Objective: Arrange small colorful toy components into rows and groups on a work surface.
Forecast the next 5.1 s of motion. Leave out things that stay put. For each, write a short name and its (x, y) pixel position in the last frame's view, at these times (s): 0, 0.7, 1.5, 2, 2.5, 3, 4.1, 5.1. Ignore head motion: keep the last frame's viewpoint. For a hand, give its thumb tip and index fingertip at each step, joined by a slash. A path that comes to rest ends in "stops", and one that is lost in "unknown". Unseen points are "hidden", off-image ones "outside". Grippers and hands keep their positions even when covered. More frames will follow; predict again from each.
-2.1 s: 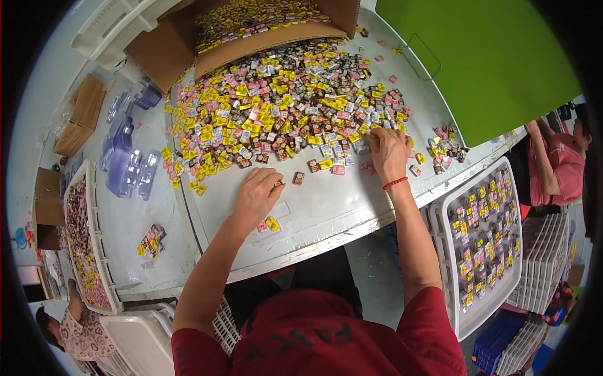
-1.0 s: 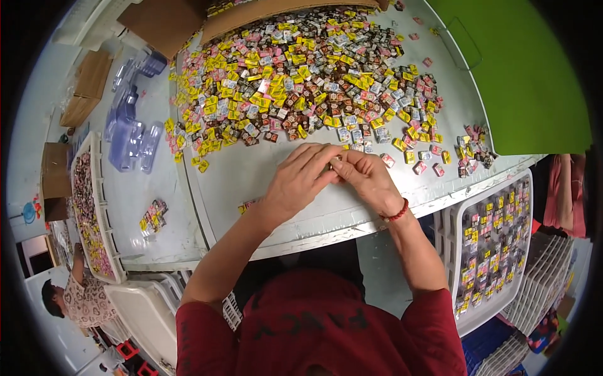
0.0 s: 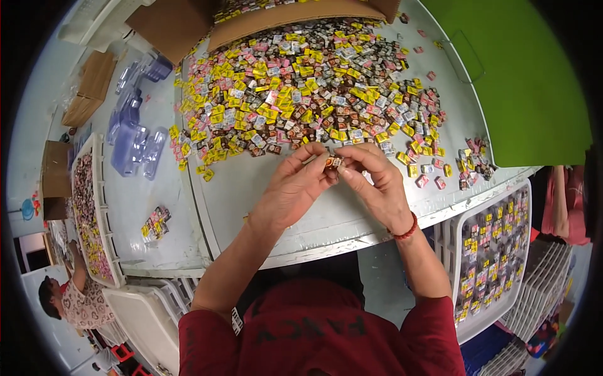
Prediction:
brown miniature toy carton: (331, 164) (297, 160) (299, 164) (296, 165) (298, 163) (295, 161) (255, 232) (282, 201)
black miniature toy carton: hidden hidden hidden hidden hidden (364, 107) (305, 221) (303, 234)
left hand: (320, 157)/(328, 149) (300, 163)/(295, 156) (301, 168)/(298, 162) (297, 169)/(297, 161) (298, 167)/(298, 160) (297, 166)/(294, 159) (259, 234)/(253, 228) (286, 206)/(281, 199)
right hand: (341, 175)/(336, 153) (382, 148)/(384, 140) (378, 101)/(384, 97) (411, 106)/(409, 105) (380, 91)/(382, 78) (363, 118)/(367, 106) (313, 225)/(302, 213) (310, 239)/(303, 229)

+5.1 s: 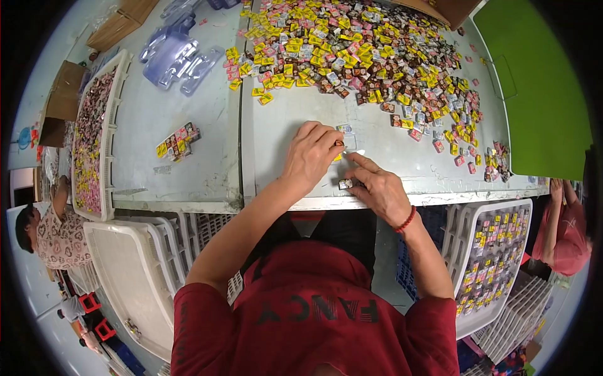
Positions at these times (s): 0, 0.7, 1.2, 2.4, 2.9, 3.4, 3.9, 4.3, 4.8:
black miniature toy carton: (346, 184) (362, 159) (350, 177) (344, 147) stops
black miniature toy carton: hidden hidden hidden hidden (388, 148) (368, 147) (351, 142) hidden hidden
yellow miniature toy carton: (337, 157) (337, 157) (337, 157) (339, 146) hidden hidden hidden (324, 144) (324, 144)
left hand: (339, 149)/(338, 140) (345, 153)/(345, 147) (342, 181)/(345, 173) (336, 159)/(340, 143) (347, 159)/(351, 149) (341, 157)/(344, 148) (335, 152)/(343, 144) (311, 129)/(319, 113) (321, 155)/(327, 133)
right hand: (353, 190)/(350, 177) (366, 167)/(368, 152) (357, 190)/(355, 175) (373, 144)/(373, 141) (385, 152)/(388, 138) (364, 157)/(371, 146) (350, 155)/(354, 144) (344, 167)/(352, 145) (344, 165)/(348, 146)

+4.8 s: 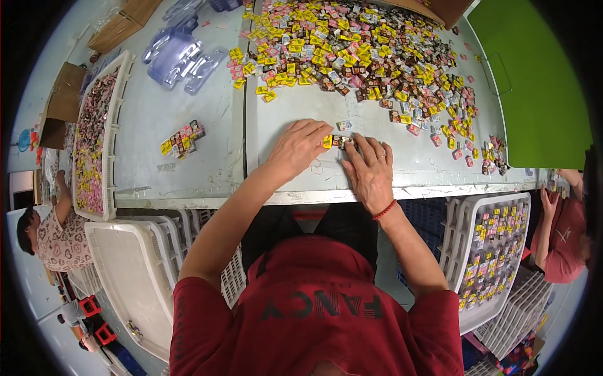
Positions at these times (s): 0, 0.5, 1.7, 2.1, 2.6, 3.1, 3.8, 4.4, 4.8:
clear plastic blister tray: (326, 149) (326, 149) (326, 149) (326, 149) (326, 149) (326, 149) (326, 149) (326, 142) (195, 133)
brown miniature toy carton: (336, 141) (336, 141) (336, 141) (336, 141) (336, 141) (336, 141) (336, 141) (327, 141) (185, 128)
black miniature toy carton: (344, 142) (344, 142) (344, 142) (344, 142) (344, 142) (344, 142) (344, 142) (336, 141) (192, 126)
black miniature toy carton: hidden hidden hidden hidden (354, 141) (354, 141) (354, 141) (350, 141) (208, 119)
yellow miniature toy carton: (327, 141) (327, 141) (327, 141) (327, 141) (327, 141) (327, 141) (327, 141) (324, 137) (188, 128)
yellow miniature toy carton: hidden hidden (389, 129) (384, 131) (361, 141) (335, 153) (335, 149) (334, 151) (205, 136)
brown miniature toy carton: hidden hidden (377, 129) (376, 132) hidden hidden hidden (326, 150) (197, 140)
pale blue miniature toy carton: (345, 125) (345, 125) (368, 126) (369, 130) (339, 114) hidden hidden (317, 149) (188, 144)
left hand: (323, 151)/(329, 130) (323, 150)/(324, 130) (367, 135)/(372, 119) (373, 138)/(377, 125) (351, 125)/(352, 117) (321, 160)/(325, 152) (320, 167)/(324, 155) (290, 133)/(291, 126) (165, 142)/(165, 136)
right hand: (346, 161)/(349, 142) (346, 161)/(350, 140) (394, 141)/(399, 126) (387, 134)/(390, 128) (392, 141)/(394, 128) (337, 161)/(338, 152) (338, 164)/(339, 154) (356, 142)/(357, 133) (221, 116)/(225, 106)

